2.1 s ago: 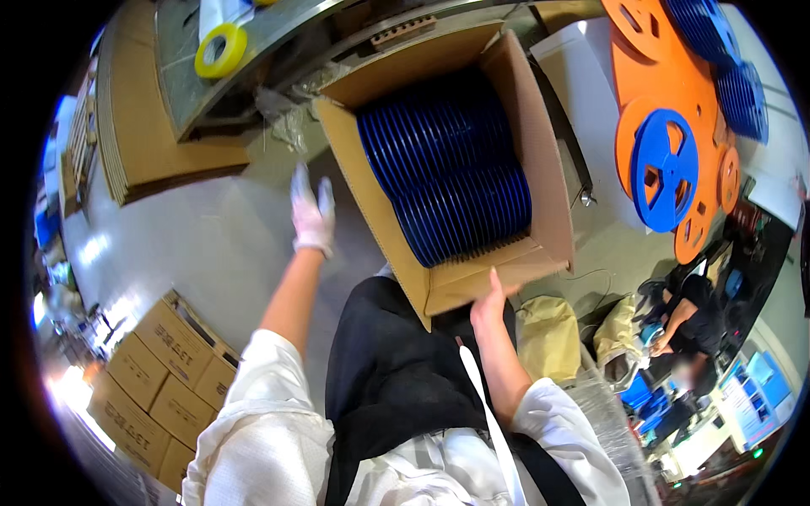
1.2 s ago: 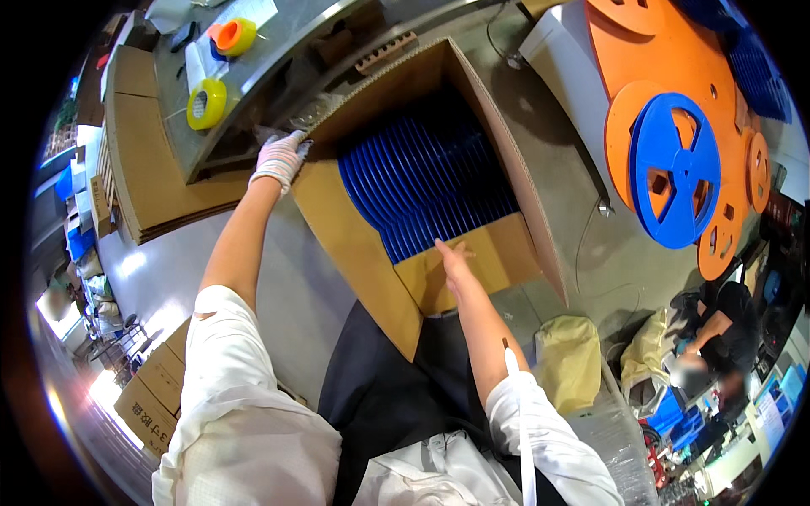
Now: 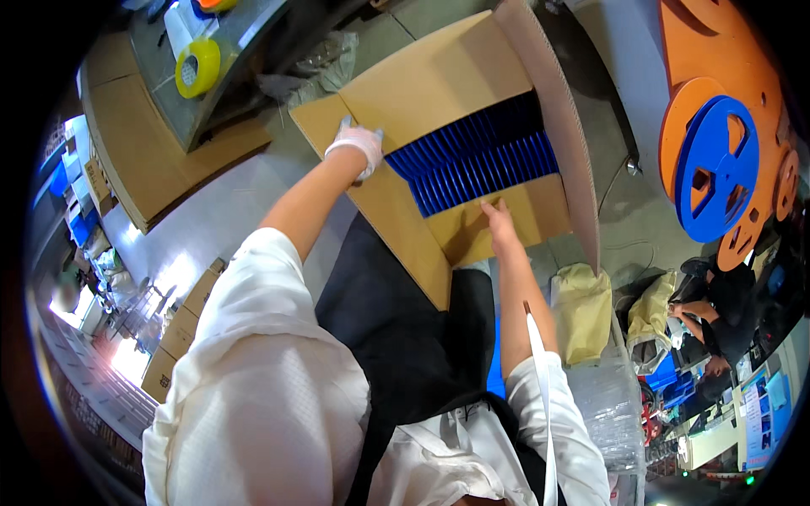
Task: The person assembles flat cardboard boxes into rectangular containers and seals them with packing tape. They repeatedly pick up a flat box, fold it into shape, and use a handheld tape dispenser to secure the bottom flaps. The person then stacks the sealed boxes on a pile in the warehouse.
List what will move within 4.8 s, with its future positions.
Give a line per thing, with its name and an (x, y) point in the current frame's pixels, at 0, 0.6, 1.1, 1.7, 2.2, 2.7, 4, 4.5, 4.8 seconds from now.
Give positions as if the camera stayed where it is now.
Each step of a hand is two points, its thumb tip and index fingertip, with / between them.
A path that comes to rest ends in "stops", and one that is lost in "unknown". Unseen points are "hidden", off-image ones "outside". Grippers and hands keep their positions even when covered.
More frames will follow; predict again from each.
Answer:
cardboard box of blue reels: (462, 158) (475, 134) (462, 125) (443, 117) (446, 125) (452, 128) (456, 125) (463, 154) (466, 163)
blue and orange tape dispenser: (213, 6) (213, 6) (213, 6) outside (477, 114) (460, 130) (442, 109) (483, 197) (522, 294)
left hand: (379, 152)/(380, 133) (446, 80)/(439, 50) (444, 54)/(447, 42) (456, 54)/(458, 42) (442, 54)/(436, 31) (436, 82)/(442, 94) (445, 67)/(459, 44) (480, 148)/(497, 128) (511, 244)/(533, 235)
right hand: (481, 201)/(501, 199) (614, 127)/(636, 108) (476, 139)/(500, 114) outside (494, 128)/(497, 133) (463, 149)/(472, 144) (441, 123)/(460, 126) (478, 211)/(493, 210) (516, 306)/(527, 299)

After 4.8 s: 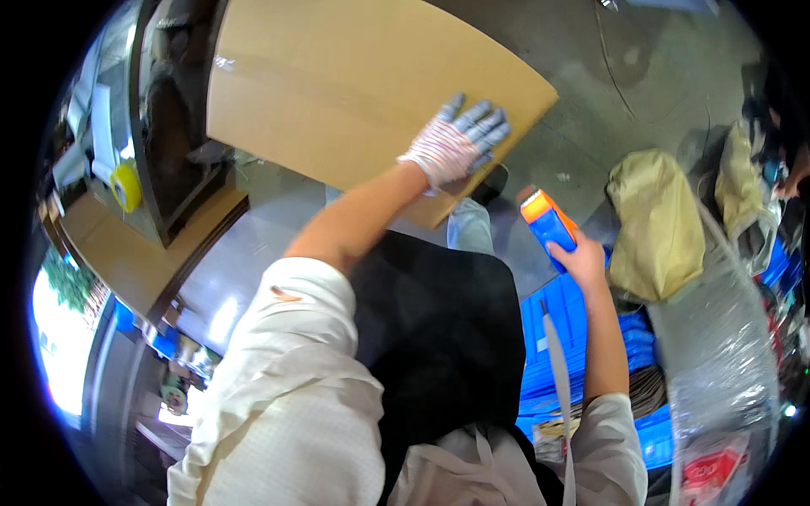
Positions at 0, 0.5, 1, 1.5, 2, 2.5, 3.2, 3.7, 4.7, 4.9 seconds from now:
cardboard box of blue reels: (367, 101) (362, 93) (349, 87) (349, 50) (356, 82) (422, 120) (384, 203) (280, 358) (316, 401) (300, 399)
blue and orange tape dispenser: (549, 225) (503, 187) (525, 186) hidden hidden hidden hidden hidden hidden hidden
left hand: (490, 163)/(511, 134) (472, 192)/(471, 176) (353, 89)/(362, 57) (254, 32)/(256, 35) (231, 33)/(241, 50) (207, 75)/(240, 74) (238, 224)/(264, 211) (323, 394)/(327, 379) unknown
right hand: (550, 245)/(566, 229) (494, 194)/(513, 197) (525, 216)/(540, 206) unknown

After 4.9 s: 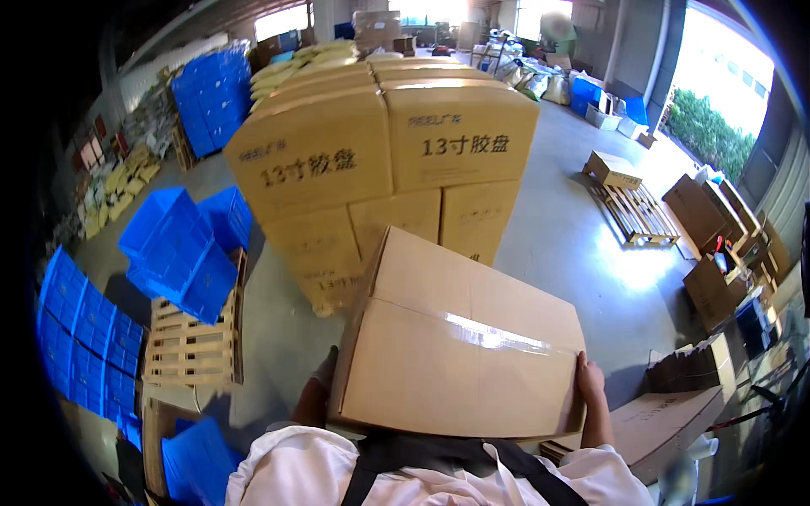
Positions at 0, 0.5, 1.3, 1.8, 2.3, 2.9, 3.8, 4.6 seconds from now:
cardboard box of blue reels: (462, 342) (538, 299) (601, 233) (564, 168) (530, 96) (548, 41) (489, 38) (462, 30)
right hand: (578, 354)/(584, 366) (639, 305)/(640, 326) (675, 221)/(676, 236) (618, 148)/(624, 159) (560, 74)/(559, 80) (509, 9)/(496, 5) (448, 46)/(437, 47) (401, 40)/(394, 45)

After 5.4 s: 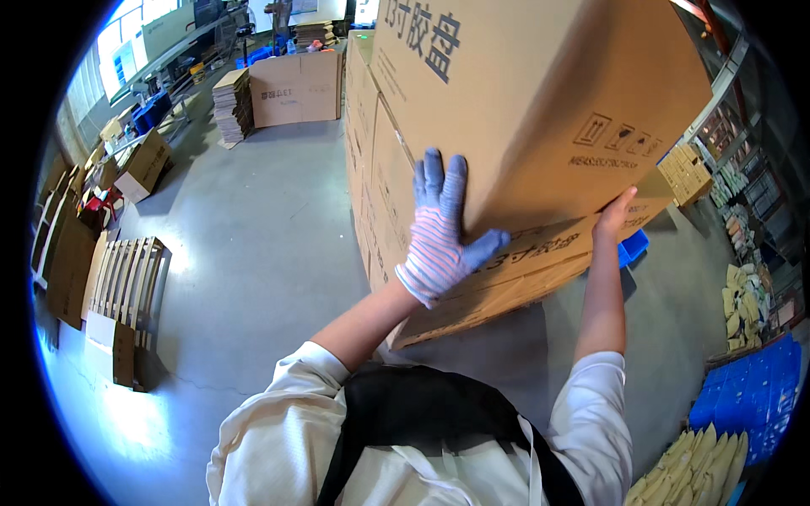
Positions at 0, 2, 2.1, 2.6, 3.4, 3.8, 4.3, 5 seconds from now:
cardboard box of blue reels: (532, 108) (289, 93) (289, 93) (289, 93) (289, 93) (289, 93) hidden hidden
left hand: (497, 230)/(453, 156) (225, 426)/(230, 428) (264, 453)/(269, 454) (206, 384)/(212, 388) (180, 295)/(182, 300) (182, 174)/(186, 170) (242, 131)/(241, 136) (308, 64)/(305, 67)
right hand: (634, 189)/(624, 179) (355, 316)/(360, 316) (352, 316)/(357, 318) (379, 308)/(375, 317) (244, 193)/(248, 194) (273, 159)/(276, 165) (320, 126)/(321, 131) (362, 73)/(364, 76)

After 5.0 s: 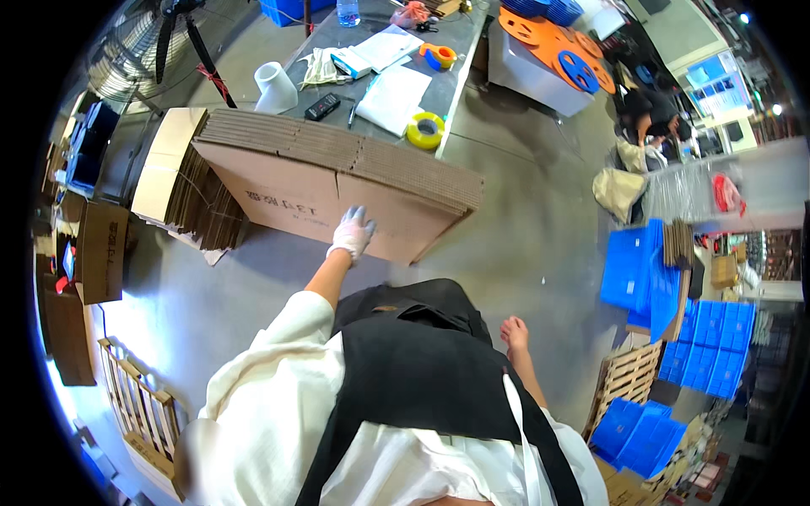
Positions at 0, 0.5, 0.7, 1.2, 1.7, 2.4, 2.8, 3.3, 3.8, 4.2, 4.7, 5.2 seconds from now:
blue and orange tape dispenser: (438, 57) (438, 57) (447, 56) (473, 114) (467, 155) (341, 278) (287, 293) (474, 301) (464, 320) (411, 346) (416, 349) (354, 286)
empty folding cardboard box: (332, 202) (332, 202) (332, 202) (332, 202) (347, 225) (353, 308) (345, 376) (391, 345) (379, 382) (383, 366) (381, 370) (364, 360)
left hand: (372, 223)/(362, 208) (382, 186)/(359, 170) (383, 185)/(361, 167) (353, 176)/(323, 171) (297, 210)/(271, 209) (309, 338)/(286, 348) (401, 404)/(380, 417) (485, 367)/(466, 384) (344, 451)/(322, 471) (371, 417)/(348, 401) (378, 419)/(364, 411) (314, 396)/(300, 401)
right hand: (505, 319)/(503, 318) (468, 121)/(473, 111) (441, 70)/(454, 54) (483, 110)/(478, 112) (478, 169)/(485, 139) (345, 296)/(350, 288) (301, 311)/(291, 305) (480, 296)/(475, 283) (467, 322)/(466, 304) (420, 354)/(414, 335) (437, 351)/(408, 342) (363, 286)/(354, 265)

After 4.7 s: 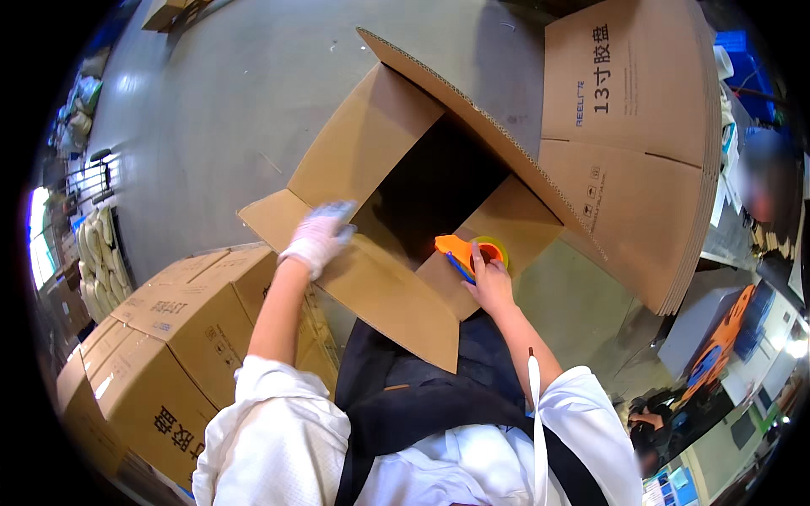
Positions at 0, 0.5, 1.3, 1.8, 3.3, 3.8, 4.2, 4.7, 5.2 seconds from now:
blue and orange tape dispenser: (471, 256) (641, 185) (434, 200) (424, 203) (393, 175) (392, 188) (555, 348) (505, 283) (535, 248)
empty folding cardboard box: (418, 209) (434, 182) (401, 201) (389, 193) (415, 189) (420, 204) (435, 222) (433, 221) (413, 195)
left hand: (348, 228)/(353, 201) (354, 117)/(336, 98) (355, 124)/(343, 118) (383, 169)/(402, 179) (350, 130)/(351, 124) (366, 115)/(361, 89) (351, 113)/(343, 87) (340, 110)/(322, 93) (275, 106)/(274, 116)
right hand: (467, 282)/(476, 242) (655, 206)/(667, 186) (469, 205)/(457, 189) (437, 207)/(449, 213) (390, 190)/(409, 185) (395, 206)/(418, 195) (556, 365)/(568, 357) (498, 284)/(509, 284) (528, 251)/(517, 240)

